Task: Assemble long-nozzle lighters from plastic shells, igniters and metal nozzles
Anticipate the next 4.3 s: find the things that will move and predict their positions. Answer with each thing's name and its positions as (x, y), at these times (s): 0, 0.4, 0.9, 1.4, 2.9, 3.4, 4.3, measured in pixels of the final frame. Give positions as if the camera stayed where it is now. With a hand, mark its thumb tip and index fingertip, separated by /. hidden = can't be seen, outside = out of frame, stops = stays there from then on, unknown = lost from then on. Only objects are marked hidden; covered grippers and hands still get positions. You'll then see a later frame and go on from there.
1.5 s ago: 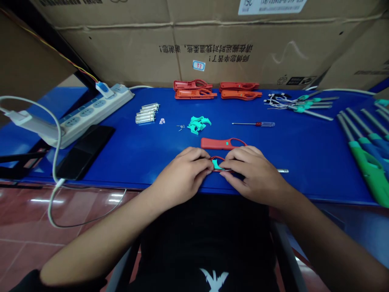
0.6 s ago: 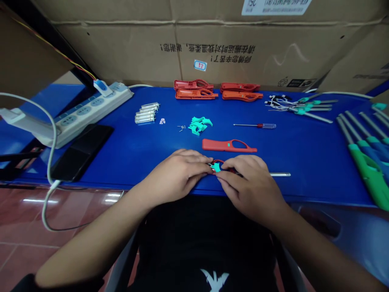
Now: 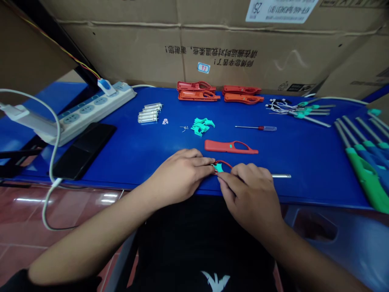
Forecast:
left hand: (208, 175)/(216, 171) (208, 175)/(216, 173) (208, 174)/(217, 173) (207, 174)/(213, 157) (199, 170)/(204, 167) stops
right hand: (222, 178)/(220, 178) (221, 177)/(219, 175) (226, 180)/(220, 174) (226, 181)/(221, 175) (223, 169)/(217, 161) (213, 165)/(210, 168) (245, 170)/(238, 173)

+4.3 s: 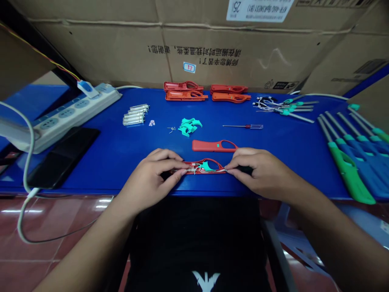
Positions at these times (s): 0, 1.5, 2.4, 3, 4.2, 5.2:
red lighter body with metal nozzle: (210, 168) (219, 169) (211, 164) (209, 166) (202, 166) (207, 168)
red plastic cover shell: (216, 146) (216, 146) (215, 146) (200, 164) (194, 163) (198, 166)
left hand: (185, 172)/(191, 167) (217, 171)/(221, 168) (178, 147)/(180, 143) (184, 172)/(188, 153) (175, 171)/(181, 154) (190, 176)/(199, 165)
right hand: (231, 169)/(225, 172) (227, 168)/(224, 172) (226, 151)/(219, 138) (209, 170)/(203, 159) (205, 168)/(195, 160) (209, 176)/(204, 161)

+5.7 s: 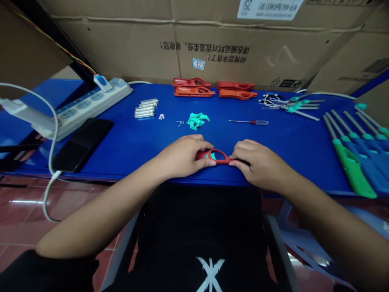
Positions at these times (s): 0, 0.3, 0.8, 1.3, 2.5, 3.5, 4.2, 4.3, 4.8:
red lighter body with metal nozzle: (217, 160) (219, 159) (219, 180) (220, 167) (219, 164) (211, 165) stops
red plastic cover shell: (212, 157) (216, 157) (218, 180) (220, 166) (218, 163) (206, 163) (202, 163) stops
left hand: (213, 163)/(215, 152) (215, 161)/(221, 149) (210, 187)/(214, 170) (214, 172)/(211, 162) (207, 168)/(217, 158) (202, 171)/(215, 137) (199, 171)/(202, 156) (195, 171)/(198, 158) (193, 172)/(198, 160)
right hand: (230, 159)/(229, 163) (232, 161)/(227, 159) (228, 189)/(227, 179) (232, 172)/(227, 165) (230, 169)/(224, 165) (214, 170)/(206, 161) (212, 169)/(205, 157) (212, 169)/(205, 157) (209, 170)/(203, 162)

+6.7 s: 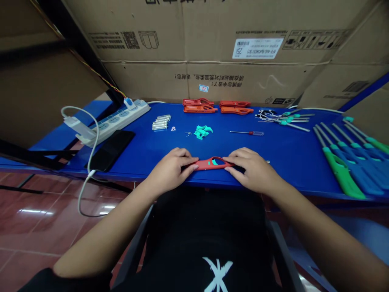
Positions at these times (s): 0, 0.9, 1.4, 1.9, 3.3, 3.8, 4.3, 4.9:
red lighter body with metal nozzle: (216, 165) (220, 164) (221, 163) (224, 166) (226, 169) (224, 167) (222, 159) (220, 157)
red plastic cover shell: (210, 164) (214, 163) (216, 162) (220, 165) (226, 167) (222, 166) (216, 157) (214, 156)
left hand: (198, 167)/(201, 160) (202, 169)/(203, 159) (215, 164)/(212, 151) (219, 169)/(217, 165) (225, 165)/(218, 167) (222, 160)/(218, 165) (211, 167)/(214, 150) (204, 162)/(206, 153)
right hand: (229, 167)/(222, 160) (235, 169)/(232, 159) (246, 165)/(242, 158) (239, 169)/(235, 166) (233, 172)/(236, 169) (229, 170)/(233, 171) (234, 164)/(234, 157) (233, 160)/(230, 156)

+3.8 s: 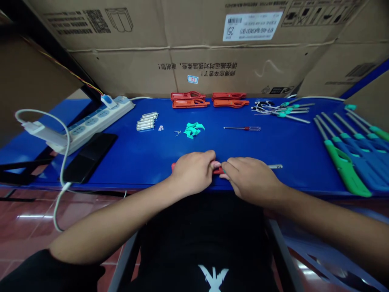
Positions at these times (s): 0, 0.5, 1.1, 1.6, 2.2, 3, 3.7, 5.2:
red lighter body with metal nozzle: (218, 170) (215, 160) (212, 159) (212, 159) (217, 146) (217, 146) (215, 146) (211, 160)
red plastic cover shell: (216, 169) (208, 160) (205, 158) hidden hidden hidden hidden hidden
tiny metal screw: hidden hidden hidden hidden (169, 126) (193, 125) (210, 130) (191, 163)
left hand: (215, 162)/(211, 167) (202, 172)/(205, 152) (194, 167)/(196, 156) (191, 155)/(194, 155) (166, 126)/(166, 126) (202, 122)/(196, 129) (193, 148)/(196, 142) (199, 173)/(196, 162)
right hand: (223, 173)/(228, 173) (229, 167)/(228, 158) (228, 162)/(224, 157) (224, 159)/(221, 154) (223, 109)/(222, 111) (194, 128)/(194, 128) (212, 131)/(212, 133) (198, 162)/(193, 162)

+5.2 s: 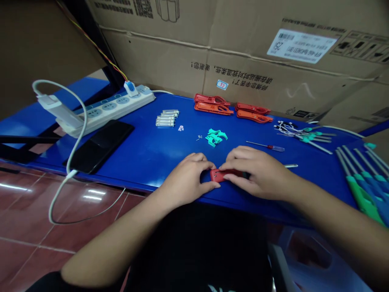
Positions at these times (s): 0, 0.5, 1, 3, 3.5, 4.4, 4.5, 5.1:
red lighter body with metal nozzle: (234, 174) (233, 175) (243, 175) (247, 175) (251, 176) stops
small screwdriver with red and clear handle: (269, 147) (269, 147) (269, 147) hidden hidden (233, 158) stops
left hand: (220, 186)/(217, 172) (220, 185)/(218, 172) (219, 185)/(219, 170) (227, 179)/(225, 165) (229, 182)/(226, 168) stops
right hand: (226, 175)/(218, 174) (228, 184)/(215, 178) (265, 149)/(263, 138) unknown

